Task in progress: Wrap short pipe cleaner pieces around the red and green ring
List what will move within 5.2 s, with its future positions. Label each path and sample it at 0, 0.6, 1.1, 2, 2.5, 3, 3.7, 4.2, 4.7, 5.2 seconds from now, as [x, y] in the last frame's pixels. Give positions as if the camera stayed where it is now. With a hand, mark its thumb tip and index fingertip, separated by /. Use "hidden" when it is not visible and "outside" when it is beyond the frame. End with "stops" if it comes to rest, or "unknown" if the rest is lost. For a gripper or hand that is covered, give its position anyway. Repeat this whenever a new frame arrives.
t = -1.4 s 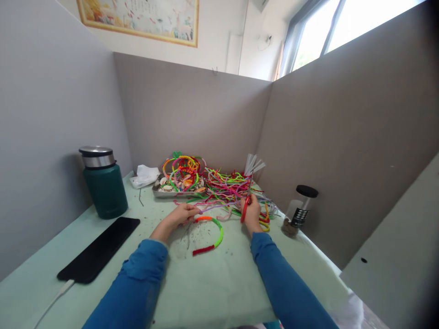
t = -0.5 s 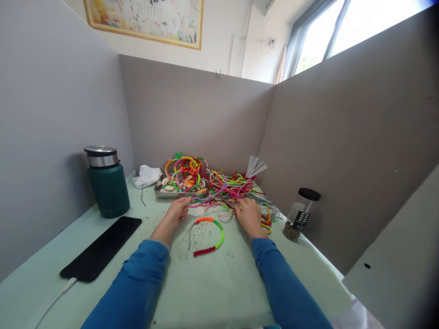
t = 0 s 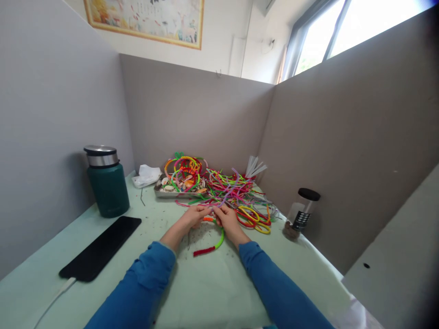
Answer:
light purple pipe cleaner: [222, 196] [228, 191] [228, 194] [224, 202] [219, 211] [219, 213] [218, 212] [220, 213] [223, 214] [219, 201]
left hand: [213, 208]/[212, 215] [215, 213]/[213, 219] [217, 216]/[213, 220] [210, 212]/[209, 218] [216, 216]/[215, 220] [217, 221]/[216, 227] [214, 216]/[213, 224] [211, 218]/[211, 225] [210, 218]/[210, 225] [207, 206]/[209, 214]
right hand: [215, 206]/[215, 215] [220, 204]/[217, 208] [223, 203]/[221, 211] [220, 204]/[216, 206] [224, 203]/[221, 206] [227, 203]/[227, 204] [222, 206]/[222, 208] [232, 201]/[233, 203] [237, 199]/[238, 201] [237, 197]/[234, 199]

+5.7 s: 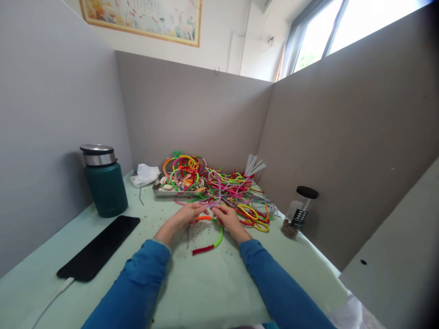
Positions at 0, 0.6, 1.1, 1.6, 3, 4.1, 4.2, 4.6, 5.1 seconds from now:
red, green and orange ring: [222, 230] [222, 230] [222, 230] [222, 228] [229, 220] [226, 224] [225, 225] [226, 236] [227, 243]
light purple pipe cleaner: [218, 200] [221, 207] [223, 203] [223, 203] [229, 200] stops
left hand: [210, 207]/[208, 215] [211, 212]/[207, 220] [198, 216]/[193, 219] [197, 215]/[197, 216] [202, 222]/[202, 223] [206, 205]/[206, 206] [207, 205]/[206, 208] [214, 212]/[209, 217] [217, 218]/[211, 223]
right hand: [214, 208]/[212, 213] [214, 207]/[212, 207] [221, 201]/[220, 211] [217, 206]/[217, 213] [225, 200]/[228, 212] [219, 204]/[221, 213] [217, 205]/[218, 214] [222, 202]/[219, 208] [221, 202]/[219, 209]

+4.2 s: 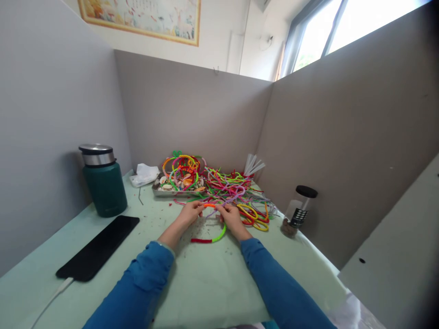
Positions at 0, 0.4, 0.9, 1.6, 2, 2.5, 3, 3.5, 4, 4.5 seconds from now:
red, green and orange ring: [225, 225] [226, 235] [227, 243] [227, 244] [229, 239] [230, 235] [228, 235] stops
light purple pipe cleaner: [226, 201] [226, 200] [227, 200] [225, 201] [226, 200] [225, 201] [221, 201] [215, 206] [211, 214] [210, 217]
left hand: [207, 205]/[206, 208] [213, 212]/[208, 216] [217, 217]/[210, 223] [216, 221]/[214, 222] [216, 215]/[215, 217] [216, 212]/[217, 211] [213, 213]/[210, 215] [214, 217]/[208, 218] stops
right hand: [217, 205]/[218, 213] [221, 202]/[218, 208] [221, 201]/[219, 209] [217, 205]/[220, 214] [217, 206]/[221, 214] [215, 213]/[216, 218] [217, 206]/[215, 212] [211, 214]/[211, 216] stops

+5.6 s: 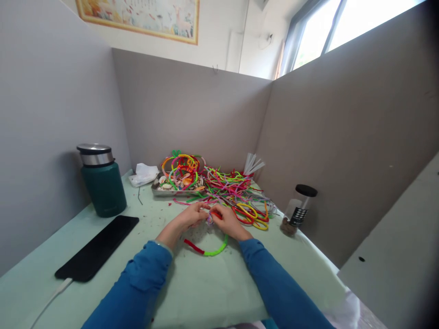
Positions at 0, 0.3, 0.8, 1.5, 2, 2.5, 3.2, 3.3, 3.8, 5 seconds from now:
red, green and orange ring: [226, 238] [226, 237] [227, 236] [226, 236] [226, 237] [224, 235] [222, 233] [221, 236] [221, 252] [226, 235]
light purple pipe cleaner: [209, 218] [209, 216] [210, 215] [210, 213] [210, 213] [209, 209] [205, 210] [206, 211] [201, 213] [214, 201]
left hand: [212, 216]/[212, 210] [208, 216]/[209, 212] [208, 215]/[211, 212] [209, 213]/[211, 213] [207, 213]/[209, 215] [208, 209]/[205, 213] [209, 202]/[204, 213] [211, 206]/[203, 216] [217, 219]/[207, 226] [210, 212]/[213, 209]

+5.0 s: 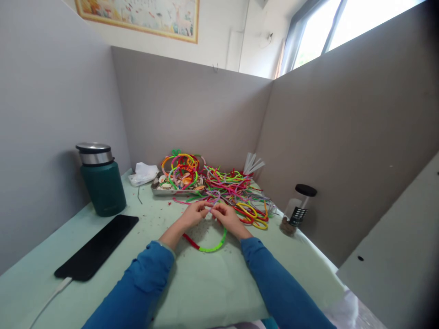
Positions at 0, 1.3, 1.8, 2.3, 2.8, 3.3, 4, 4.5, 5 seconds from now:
light purple pipe cleaner: [214, 200] [194, 191] [193, 192] [193, 194] [192, 201] [183, 210] [183, 214] [196, 227] [191, 211]
left hand: [210, 212]/[213, 208] [205, 210]/[210, 209] [211, 212]/[212, 214] [210, 212]/[211, 213] [209, 212]/[210, 215] [211, 215]/[209, 219] [206, 217]/[208, 218] [212, 216]/[208, 217] [208, 200]/[207, 210]

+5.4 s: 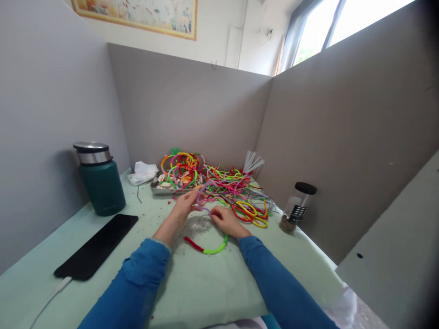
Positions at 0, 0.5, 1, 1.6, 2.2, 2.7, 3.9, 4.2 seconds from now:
light purple pipe cleaner: [200, 195] [188, 228] [187, 228] [190, 218] [188, 212] [184, 206] [190, 196] [190, 191]
left hand: [201, 192]/[205, 197] [204, 214]/[208, 214] [210, 214]/[209, 215] [208, 211]/[206, 216] [208, 211]/[206, 216] unknown

